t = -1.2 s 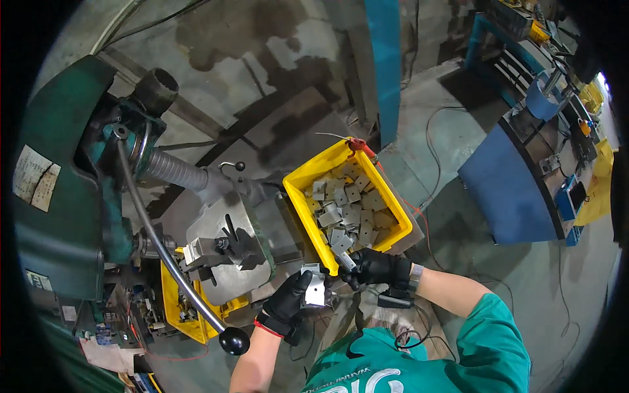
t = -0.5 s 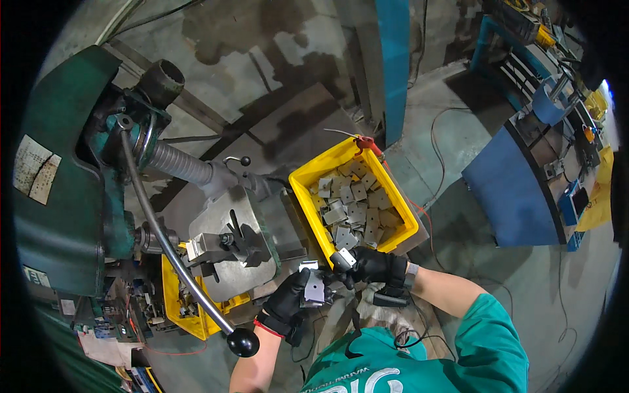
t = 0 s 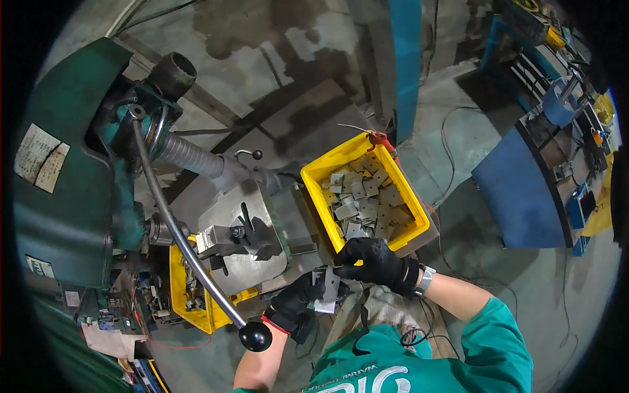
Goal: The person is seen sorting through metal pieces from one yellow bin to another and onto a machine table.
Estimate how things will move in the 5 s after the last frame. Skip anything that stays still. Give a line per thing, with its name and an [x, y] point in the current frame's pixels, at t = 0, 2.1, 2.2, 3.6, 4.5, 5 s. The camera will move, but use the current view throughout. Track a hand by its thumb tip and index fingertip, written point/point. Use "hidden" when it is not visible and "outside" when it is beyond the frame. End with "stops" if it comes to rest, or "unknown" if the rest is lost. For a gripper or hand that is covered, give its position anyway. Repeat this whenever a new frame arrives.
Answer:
stack of metal brackets: [323, 295] [303, 314] [303, 317] [317, 292] [333, 288] [324, 287]
folded metal bracket: hidden hidden hidden [360, 240] [350, 270] [342, 292]
left hand: [325, 288]/[340, 270] [295, 313]/[306, 300] [294, 315]/[302, 303] [315, 287]/[324, 277] [330, 281]/[344, 267] [339, 305]/[332, 271]
right hand: [341, 273]/[342, 262] [372, 226]/[371, 222] [371, 223]/[370, 219] [359, 245]/[358, 245] [338, 269]/[346, 261] [348, 289]/[343, 273]

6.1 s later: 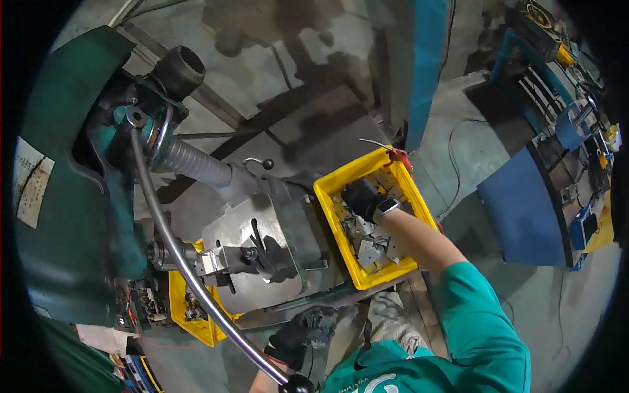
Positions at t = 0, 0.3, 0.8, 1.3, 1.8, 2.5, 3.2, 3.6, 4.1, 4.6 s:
stack of metal brackets: [318, 324] [308, 332] [328, 326] [307, 339] [327, 330] [336, 331] [335, 328] [331, 324] [345, 306] [350, 308]
folded metal bracket: hidden hidden [352, 194] [358, 212] [366, 241] [384, 260] [378, 254] [382, 259] [356, 296] [365, 299]
left hand: [324, 332]/[331, 312] [312, 339]/[319, 323] [335, 334]/[341, 316] [315, 340]/[320, 327] [334, 335]/[340, 317] [345, 335]/[350, 316] [342, 331]/[348, 312] [335, 322]/[339, 307] [344, 305]/[342, 278] [350, 306]/[347, 277]
right hand: [347, 196]/[347, 194] [345, 197]/[342, 195] [357, 200]/[359, 196] [353, 206]/[355, 204] [372, 249]/[373, 242] [385, 270]/[385, 261] [386, 255]/[383, 267] [390, 263]/[385, 273] [378, 300]/[369, 293] [374, 303]/[372, 294]

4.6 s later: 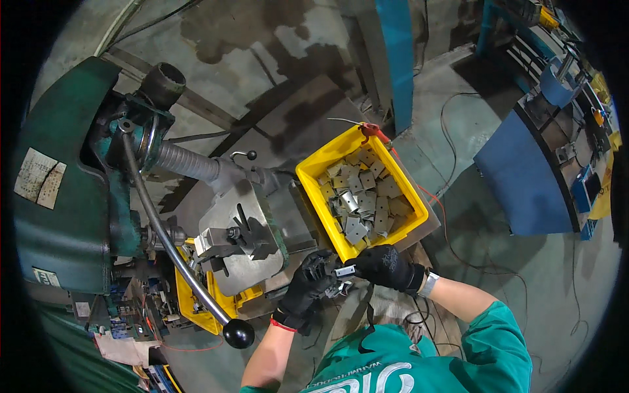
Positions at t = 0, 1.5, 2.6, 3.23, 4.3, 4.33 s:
stack of metal brackets: [332, 282] [295, 313] [296, 313] [306, 306] stops
folded metal bracket: hidden hidden [363, 219] [383, 221] [393, 212] [394, 212]
left hand: [331, 280]/[327, 252] [285, 312]/[301, 295] [281, 308]/[307, 293] [293, 304]/[320, 287] [295, 299]/[320, 285] [295, 298]/[321, 284]
right hand: [355, 275]/[351, 266] [384, 180]/[387, 181] [370, 223]/[367, 212] [386, 228]/[386, 225] [403, 217]/[404, 226] [403, 218]/[404, 227]

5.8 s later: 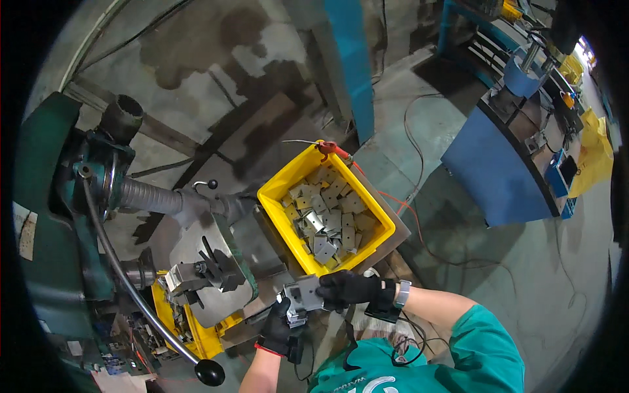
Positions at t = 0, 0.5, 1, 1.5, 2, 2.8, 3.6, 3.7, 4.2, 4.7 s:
stack of metal brackets: [294, 307] [293, 315] [286, 319] [277, 330] [270, 343] [264, 346] [266, 350] [268, 350] [268, 344] [257, 344]
folded metal bracket: [310, 293] [291, 301] [276, 306] hidden hidden hidden hidden hidden hidden hidden
left hand: [281, 300]/[295, 291] [287, 311]/[295, 290] [280, 316]/[287, 298] [264, 322]/[277, 317] [258, 334]/[269, 327] [257, 340]/[266, 328] [255, 351]/[260, 332] [256, 352]/[261, 334] [247, 340]/[259, 332] [245, 346]/[256, 336]
right hand: [318, 290]/[325, 295] [307, 307]/[304, 300] [287, 314]/[292, 307] [354, 209]/[354, 201] [354, 199]/[353, 195] [353, 203]/[354, 199] [352, 205]/[354, 200] [351, 208]/[353, 203] [344, 225]/[349, 219] [338, 229]/[345, 223]

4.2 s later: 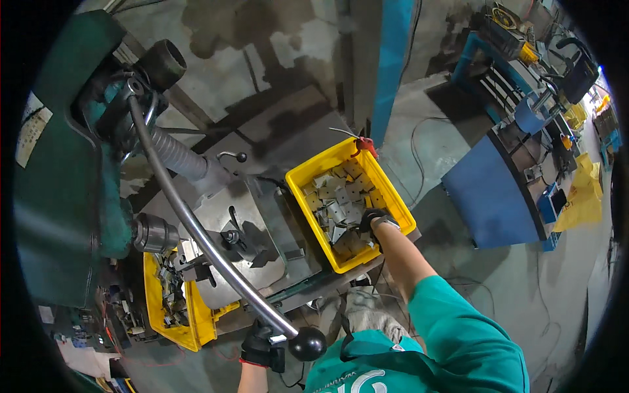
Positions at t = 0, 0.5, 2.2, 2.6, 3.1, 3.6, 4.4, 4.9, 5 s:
stack of metal brackets: [275, 332] [265, 331] [294, 316] [293, 314] [303, 308] [315, 282] [307, 303] [290, 323] [288, 325]
folded metal bracket: hidden hidden [392, 231] [394, 229] [358, 262] [328, 268] [368, 238] hidden hidden
left hand: [253, 326]/[266, 318] [253, 332]/[263, 323] [286, 321]/[292, 299] [286, 318]/[292, 296] [305, 306]/[307, 291] [323, 286]/[327, 262] [302, 311]/[305, 284] [292, 331]/[290, 311] [290, 334]/[288, 314]
right hand: [359, 221]/[363, 216] [354, 224]/[359, 219] [396, 231]/[404, 237] [395, 232]/[397, 228] [368, 265]/[373, 272] [331, 288]/[325, 280] [377, 251]/[376, 244] [341, 243]/[342, 245] [342, 241]/[342, 240]

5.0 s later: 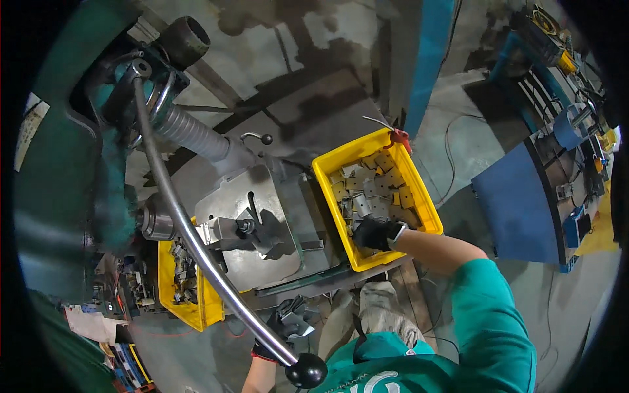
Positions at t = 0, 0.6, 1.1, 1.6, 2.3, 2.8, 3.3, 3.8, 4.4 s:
stack of metal brackets: [296, 317] [300, 305] [303, 306] [313, 302] [321, 301] [325, 303] [329, 289] [358, 250] [378, 233]
folded metal bracket: hidden [387, 237] [432, 219] [455, 215] [471, 207] [434, 232] [366, 246] hidden hidden
left hand: [296, 327]/[298, 305] [300, 314]/[302, 285] [302, 316]/[302, 288] [319, 310]/[313, 283] [320, 303]/[324, 281] [322, 313]/[322, 284] [336, 299]/[332, 273] [362, 257]/[358, 238] [380, 248]/[379, 227]
right hand: [364, 236]/[364, 235] [384, 253]/[381, 235] [448, 221]/[422, 211] [465, 218]/[448, 205] [479, 217]/[468, 204] [431, 246]/[433, 223] [385, 264]/[377, 245] [437, 254]/[436, 242] [445, 249]/[442, 235]

